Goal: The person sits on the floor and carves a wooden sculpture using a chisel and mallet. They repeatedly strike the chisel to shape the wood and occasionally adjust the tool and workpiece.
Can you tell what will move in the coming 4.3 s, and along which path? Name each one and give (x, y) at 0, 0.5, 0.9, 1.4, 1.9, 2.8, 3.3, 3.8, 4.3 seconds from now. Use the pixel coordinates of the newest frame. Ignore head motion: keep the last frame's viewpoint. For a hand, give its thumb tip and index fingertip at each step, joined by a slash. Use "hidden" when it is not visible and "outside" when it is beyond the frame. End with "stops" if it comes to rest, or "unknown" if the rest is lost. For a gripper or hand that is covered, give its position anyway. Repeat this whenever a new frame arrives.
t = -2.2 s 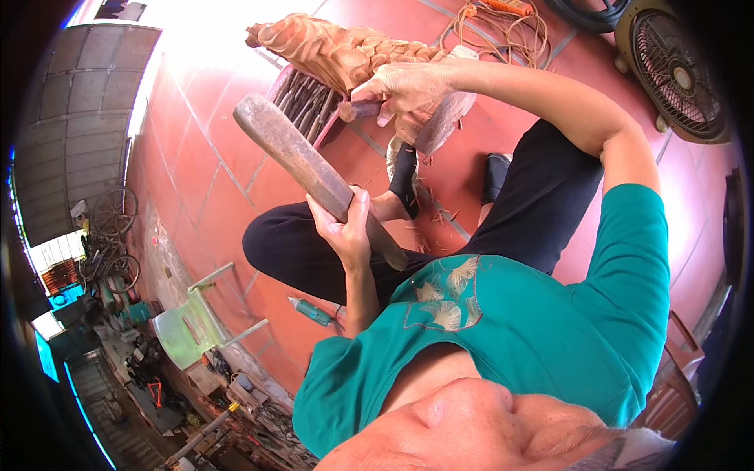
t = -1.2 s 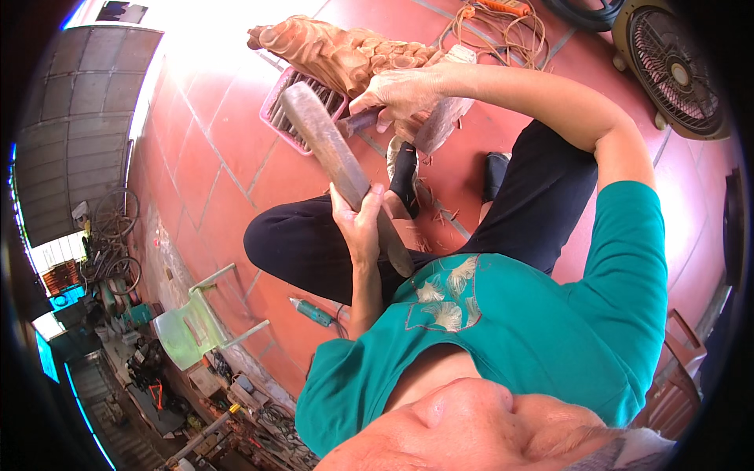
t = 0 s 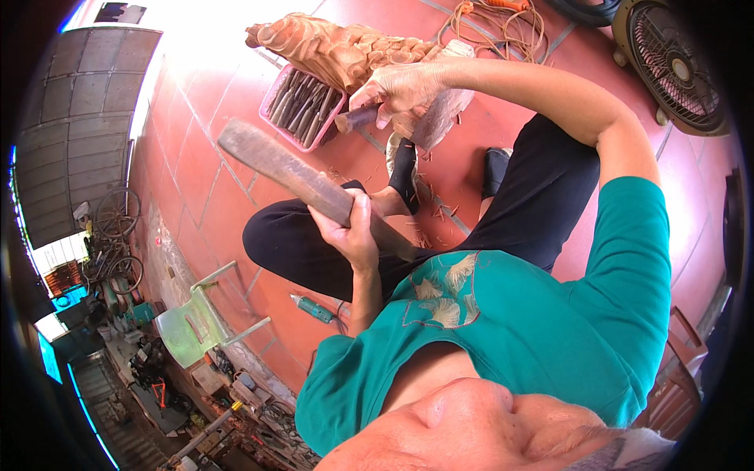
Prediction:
long wooden mallet: (316, 188) (337, 172) (331, 175) (331, 178) (332, 178) (349, 172) (352, 169) (343, 178) (329, 186)
dark-handled chisel: (365, 115) (366, 117) (372, 143) (372, 113) (371, 116) (372, 118) (373, 120) (363, 124) (376, 118)
left hand: (362, 193)/(334, 185) (374, 181)/(354, 177) (362, 183)/(347, 177) (372, 189)/(349, 184) (375, 183)/(355, 176) (387, 184)/(364, 174) (382, 183)/(363, 168) (373, 184)/(350, 166) (367, 192)/(335, 172)
right hand: (385, 132)/(357, 123) (383, 127)/(359, 121) (392, 145)/(371, 138) (390, 124)/(369, 116) (387, 127)/(364, 118) stops

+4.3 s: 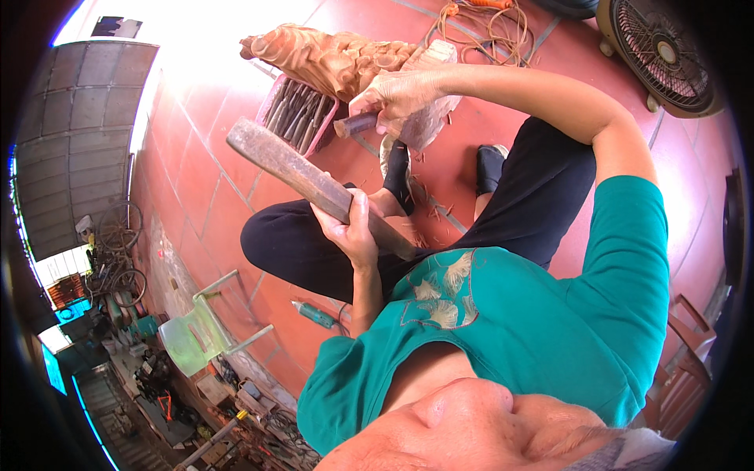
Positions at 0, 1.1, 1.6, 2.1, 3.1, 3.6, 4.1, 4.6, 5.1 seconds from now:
long wooden mallet: (320, 187) (335, 175) (289, 113) (309, 82) (329, 81) (343, 94) (323, 83) (338, 91) (336, 85)
dark-handled chisel: (364, 121) (389, 52) (396, 61) (401, 60) (395, 76) (395, 78) (404, 61) (396, 68) (405, 59)
left hand: (357, 192)/(326, 175) (360, 182)/(347, 172) (320, 129)/(296, 106) (340, 73)/(315, 42) (363, 85)/(331, 24) (368, 85)/(341, 25) (356, 75)/(329, 21) (363, 85)/(343, 33) (360, 84)/(339, 32)
right hand: (382, 135)/(354, 127) (371, 75)/(379, 47) (385, 73)/(385, 53) (389, 77)/(390, 55) (391, 90)/(384, 59) (389, 87)/(385, 59) (389, 70)/(397, 58) (384, 80)/(388, 63) (392, 67)/(399, 63)

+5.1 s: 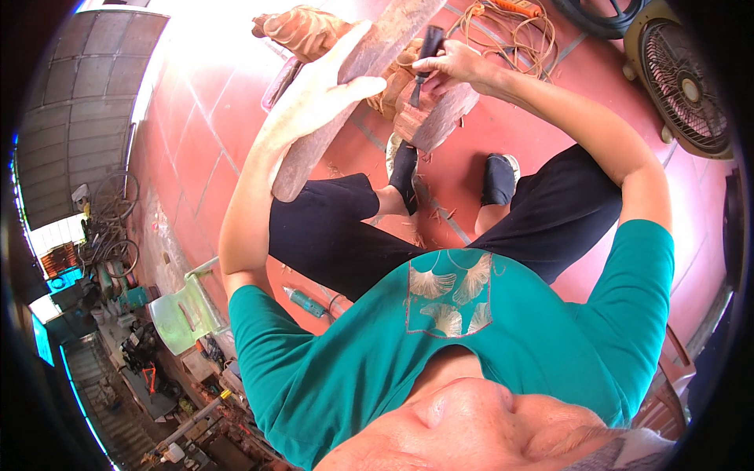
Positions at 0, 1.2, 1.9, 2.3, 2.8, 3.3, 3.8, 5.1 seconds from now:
long wooden mallet: (353, 82) (371, 104) (295, 97) (291, 107) stops
dark-handled chisel: (426, 59) (426, 90) (413, 96) (448, 134) (452, 139) (424, 105) (426, 117) (416, 86)
carved wooden sculpture: (337, 47) (337, 47) (363, 66) (360, 76) stops
left hand: (380, 86)/(363, 26) (395, 111)/(385, 51) (309, 48)/(304, 22) (305, 55)/(302, 30) (307, 57)/(303, 30) (311, 54)/(304, 28) (310, 57)/(303, 29) (313, 60)/(308, 38)
right hand: (412, 67)/(419, 62) (421, 70)/(427, 67) (420, 110)/(411, 101) (463, 134)/(447, 125) (463, 135)/(454, 131) (436, 117)/(426, 105) (436, 114)/(423, 104) (422, 97)/(419, 88)

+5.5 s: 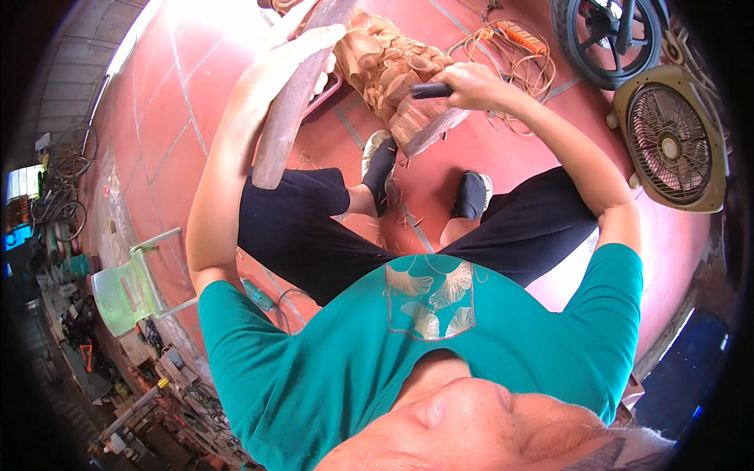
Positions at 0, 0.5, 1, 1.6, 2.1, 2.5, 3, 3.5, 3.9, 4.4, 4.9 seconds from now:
long wooden mallet: (299, 82) (280, 112) (316, 153) (327, 151) (331, 149) stops
dark-handled chisel: (437, 91) (411, 37) (407, 47) (391, 61) (383, 75) (385, 70) (383, 60) (378, 67) (368, 84) (371, 88) (374, 88)
carved wooden sculpture: (385, 64) (372, 43) stops
left hand: (337, 29)/(333, 11) (276, 94)/(299, 74) (325, 151)/(322, 137) (341, 151)/(335, 136) (348, 153)/(342, 145) (348, 153)/(343, 151) (349, 154)/(343, 152) (350, 155)/(344, 151) stops
right hand: (450, 99)/(442, 86) (406, 51)/(402, 43) (384, 57)/(381, 30) (394, 80)/(369, 52) (388, 94)/(367, 73) (389, 90)/(366, 65) (376, 75)/(375, 58) (370, 86)/(367, 70) (371, 104)/(364, 86) (377, 106)/(366, 87) (380, 106)/(370, 86)

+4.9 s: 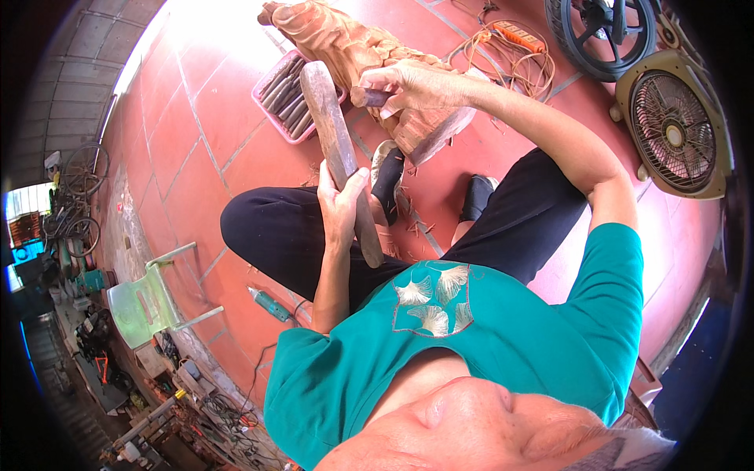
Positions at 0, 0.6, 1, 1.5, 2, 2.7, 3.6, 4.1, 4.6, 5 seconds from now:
dark-handled chisel: (377, 99) (378, 99) (376, 102) (375, 103) (383, 110) (382, 102) (388, 100) (391, 119) (397, 95) (395, 99)
right hand: (384, 116)/(372, 97) (384, 116)/(371, 97) (381, 117)/(367, 98) (380, 120)/(365, 101) (398, 123)/(381, 109) (390, 121)/(376, 102) (391, 116)/(380, 101) (402, 129)/(388, 116) (401, 113)/(391, 94) (402, 114)/(395, 98)

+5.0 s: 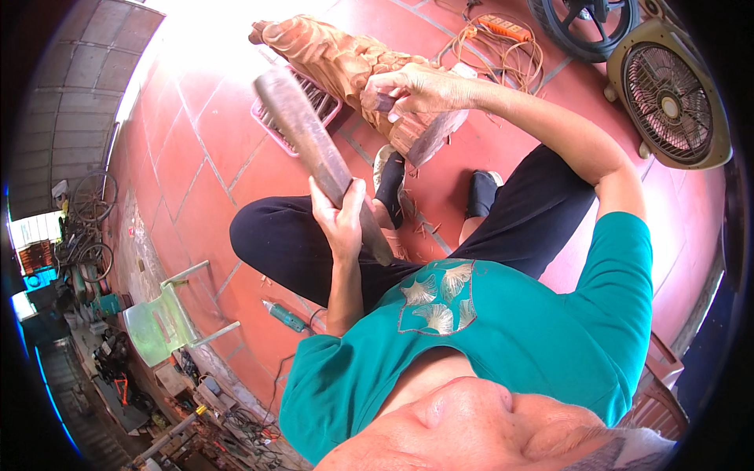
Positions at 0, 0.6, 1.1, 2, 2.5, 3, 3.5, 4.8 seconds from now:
long wooden mallet: (324, 162) (310, 166) (342, 156) (271, 189) (365, 154) (363, 156) (363, 158) (344, 155)
dark-handled chisel: (384, 102) (381, 106) (396, 118) (391, 100) (390, 105) (388, 108) (390, 103) (409, 80)
left hand: (355, 180)/(337, 164) (356, 186)/(331, 174) (372, 178)/(358, 168) (331, 203)/(289, 168) (389, 180)/(368, 165) (380, 180)/(362, 170) (387, 179)/(370, 167) (371, 179)/(357, 167)
right hand: (393, 117)/(384, 102) (392, 121)/(377, 108) (400, 123)/(393, 112) (397, 114)/(388, 98) (395, 118)/(388, 108) (396, 122)/(385, 110) (395, 118)/(390, 105) (408, 99)/(392, 81)

